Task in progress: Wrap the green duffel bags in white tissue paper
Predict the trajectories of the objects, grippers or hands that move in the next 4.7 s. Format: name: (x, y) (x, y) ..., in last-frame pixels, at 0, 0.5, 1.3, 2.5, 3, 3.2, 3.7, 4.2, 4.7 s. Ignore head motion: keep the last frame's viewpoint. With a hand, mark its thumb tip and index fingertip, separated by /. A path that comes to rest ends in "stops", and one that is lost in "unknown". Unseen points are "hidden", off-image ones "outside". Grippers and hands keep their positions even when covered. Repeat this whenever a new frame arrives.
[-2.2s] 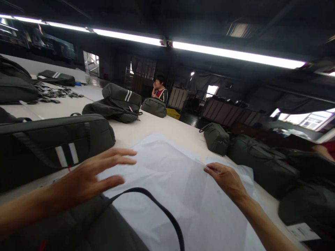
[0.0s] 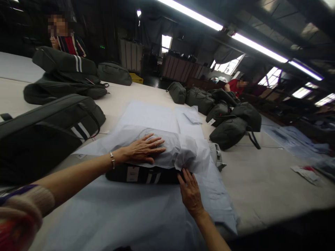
large white tissue paper sheet: (154, 148) (153, 148) (156, 149) (147, 202) (147, 169) (147, 161) (152, 155) (147, 153) (145, 146)
left hand: (153, 163)/(164, 150) (155, 166)/(164, 152) (174, 169)/(183, 164) (173, 173)/(181, 170) (170, 169)/(177, 169) (173, 165)/(174, 167) (142, 143)/(148, 144) (92, 168)/(93, 154) (102, 117)/(97, 120)
right hand: (185, 185)/(178, 175) (170, 176)/(174, 162) outside unknown

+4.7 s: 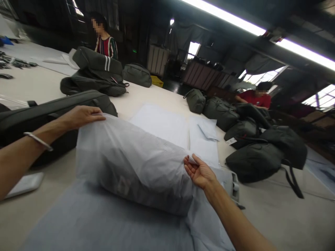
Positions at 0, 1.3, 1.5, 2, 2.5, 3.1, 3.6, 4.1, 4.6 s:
large white tissue paper sheet: (144, 160) (143, 164) (152, 166) (152, 168) (158, 173) (155, 168) (150, 168) (147, 165) (123, 162)
piece of clear tape: hidden hidden hidden (255, 206) (222, 181) (185, 154) (179, 154) hidden hidden
left hand: (107, 118)/(102, 120) (192, 173)/(189, 163) (188, 172)/(189, 162) (186, 170)/(188, 162) (193, 176)/(193, 165) (197, 177)/(197, 163) (194, 175)/(196, 163) (192, 174)/(189, 170) (180, 167)/(182, 153)
right hand: (191, 155)/(190, 157) (256, 200)/(251, 199) unknown

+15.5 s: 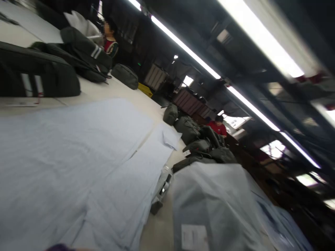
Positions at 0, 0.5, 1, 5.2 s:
small folded white tissue sheet: (171, 139) (171, 139) (171, 139) (161, 131)

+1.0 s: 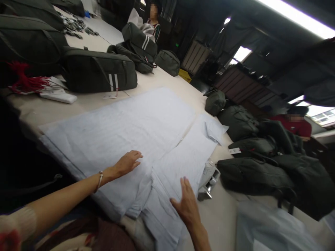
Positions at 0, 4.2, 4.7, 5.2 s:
small folded white tissue sheet: (215, 131) (207, 122) stops
right hand: (169, 193)/(174, 174) (219, 121)/(227, 120) (201, 127)/(206, 127) (193, 137)/(194, 139)

